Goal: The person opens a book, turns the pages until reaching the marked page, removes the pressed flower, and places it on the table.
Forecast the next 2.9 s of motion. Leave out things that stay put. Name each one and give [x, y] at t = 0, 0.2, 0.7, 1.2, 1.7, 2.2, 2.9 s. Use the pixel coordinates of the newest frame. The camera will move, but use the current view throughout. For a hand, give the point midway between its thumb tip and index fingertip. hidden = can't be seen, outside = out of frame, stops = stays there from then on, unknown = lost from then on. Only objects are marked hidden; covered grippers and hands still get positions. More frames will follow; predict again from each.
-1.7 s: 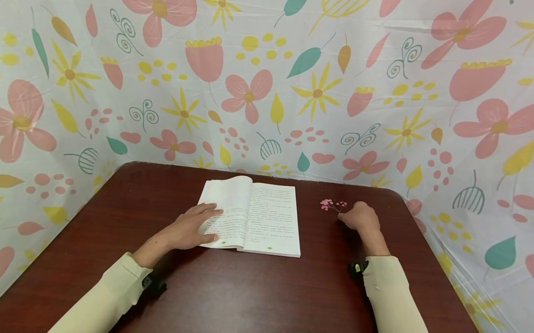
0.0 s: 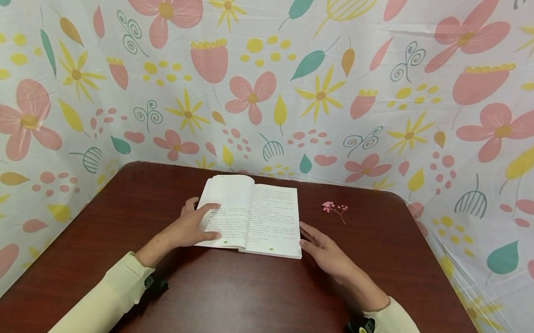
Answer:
illustrated paperback book: [251, 217] [251, 217] [251, 216] [253, 214] [265, 214] [273, 217] [273, 219]
left hand: [228, 220] [223, 214] [213, 196] [220, 188] [248, 207] [280, 245] unknown

